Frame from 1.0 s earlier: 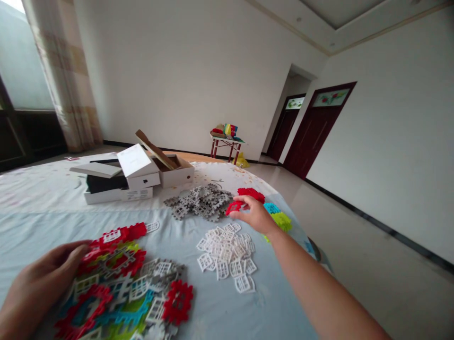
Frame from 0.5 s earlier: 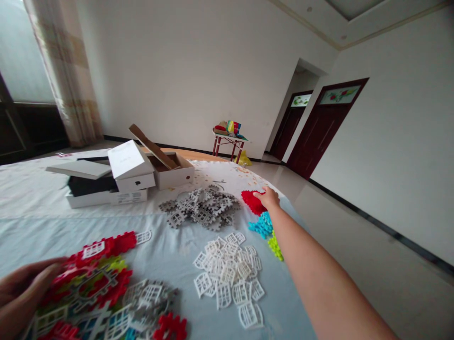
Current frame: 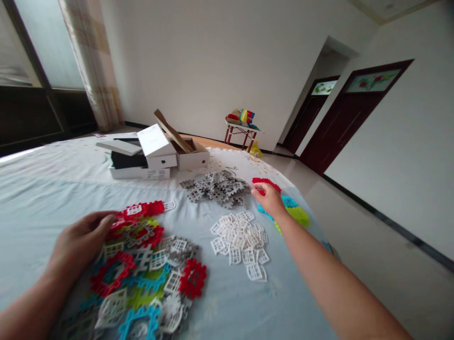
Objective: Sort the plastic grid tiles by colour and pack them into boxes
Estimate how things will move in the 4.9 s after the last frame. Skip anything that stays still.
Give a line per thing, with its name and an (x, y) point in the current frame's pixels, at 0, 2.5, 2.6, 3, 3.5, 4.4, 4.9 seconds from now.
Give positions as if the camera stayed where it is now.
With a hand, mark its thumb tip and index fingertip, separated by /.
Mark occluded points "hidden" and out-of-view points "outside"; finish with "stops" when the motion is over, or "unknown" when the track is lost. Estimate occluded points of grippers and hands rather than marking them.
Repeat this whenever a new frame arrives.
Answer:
grey grid tile: (182, 251) (182, 251) (182, 251) (179, 258) (222, 180) hidden hidden
left hand: (116, 220)/(117, 219) (115, 219)/(119, 217) (115, 219)/(119, 217) (115, 220)/(118, 217) (115, 218)/(118, 217) (116, 220)/(118, 217) (177, 263)/(184, 256)
right hand: (252, 191)/(251, 187) (202, 247)/(197, 240) (194, 259)/(189, 251) (179, 284)/(177, 256) (217, 187)/(222, 175) (258, 227)/(254, 222) (267, 225)/(261, 221)

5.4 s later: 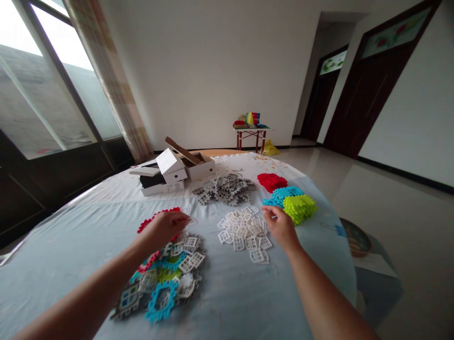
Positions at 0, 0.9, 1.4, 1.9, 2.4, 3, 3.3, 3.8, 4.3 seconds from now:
white window grid tile: (196, 259) (196, 258) (185, 238) hidden hidden hidden hidden hidden hidden
white window grid tile: (187, 264) (187, 264) (187, 264) (187, 264) (187, 264) (176, 246) (216, 215) hidden hidden
left hand: (191, 222)/(192, 226) (199, 268)/(198, 258) (192, 244)/(182, 256) (221, 209)/(220, 206) (179, 267)/(186, 259) (184, 246)/(178, 256) (212, 215)/(212, 212) (159, 261)/(143, 271) (154, 277)/(148, 271)

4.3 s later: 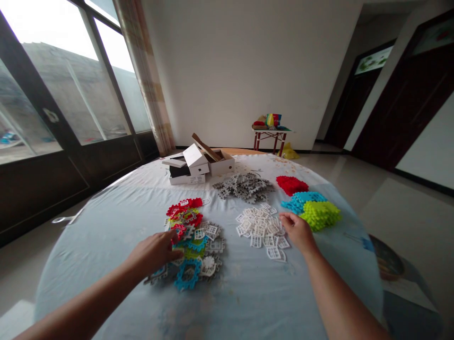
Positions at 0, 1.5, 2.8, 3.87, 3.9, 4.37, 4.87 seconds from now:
grey square grid tile: (157, 274) (157, 274) (157, 274) (204, 203) (206, 200) hidden hidden
left hand: (181, 252)/(176, 247) (190, 250)/(193, 244) (193, 228)/(189, 230) (204, 201)/(202, 203) (207, 198)/(204, 200) (216, 180)/(212, 180) (206, 204)/(210, 196)

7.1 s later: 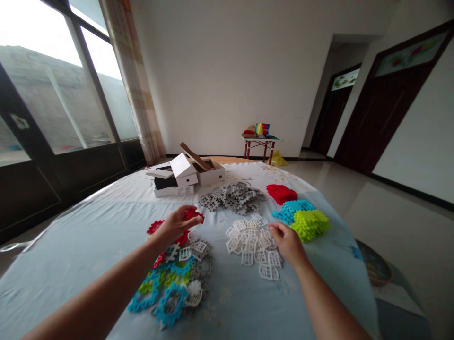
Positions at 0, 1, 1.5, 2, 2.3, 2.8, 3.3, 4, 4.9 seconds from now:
red window tile: (190, 215) (261, 217) (280, 183) hidden hidden hidden hidden hidden hidden
white arched grid tile: hidden hidden (193, 236) (193, 236) (193, 236) (207, 225) (233, 223) hidden hidden
white window grid tile: (185, 254) (185, 254) (185, 254) (185, 254) (185, 254) (185, 254) (185, 254) (195, 239) hidden
left hand: (201, 217)/(198, 210) (229, 216)/(222, 200) unknown
right hand: (272, 227)/(268, 226) (258, 230)/(260, 211) (280, 188)/(286, 181) (252, 195)/(251, 190) (193, 232)/(191, 227) (204, 225)/(204, 223) (232, 220)/(230, 217) (190, 250)/(191, 238) (188, 246)/(193, 239)

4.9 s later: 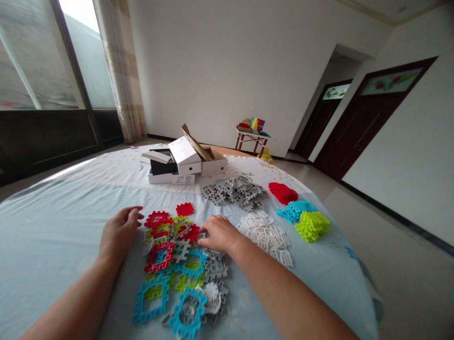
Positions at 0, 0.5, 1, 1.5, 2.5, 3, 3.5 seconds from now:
solid red tile: (184, 209) (184, 209) (184, 209) (193, 203) (232, 193) (283, 184) hidden
white lattice tile: (202, 237) (236, 215) hidden hidden hidden hidden hidden
right hand: (197, 243)/(201, 234) (237, 214)/(235, 212) (201, 210)/(200, 205) (191, 208)/(192, 204) (229, 202)/(231, 184) (281, 183)/(288, 177) (261, 187)/(260, 182)

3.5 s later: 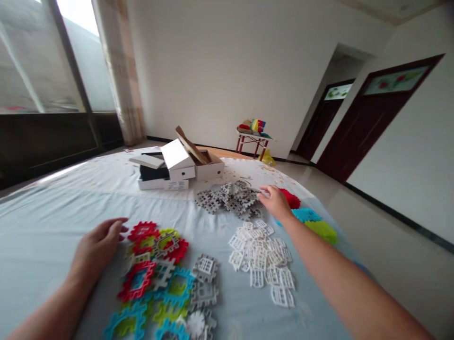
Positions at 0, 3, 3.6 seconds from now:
grey toothed frame tile: (166, 246) (166, 246) (179, 247)
left hand: (120, 224)/(125, 222) (130, 227)/(131, 224) (139, 228)/(144, 225)
right hand: (258, 194)/(258, 188) (280, 189)/(278, 185) (185, 260)/(166, 243)

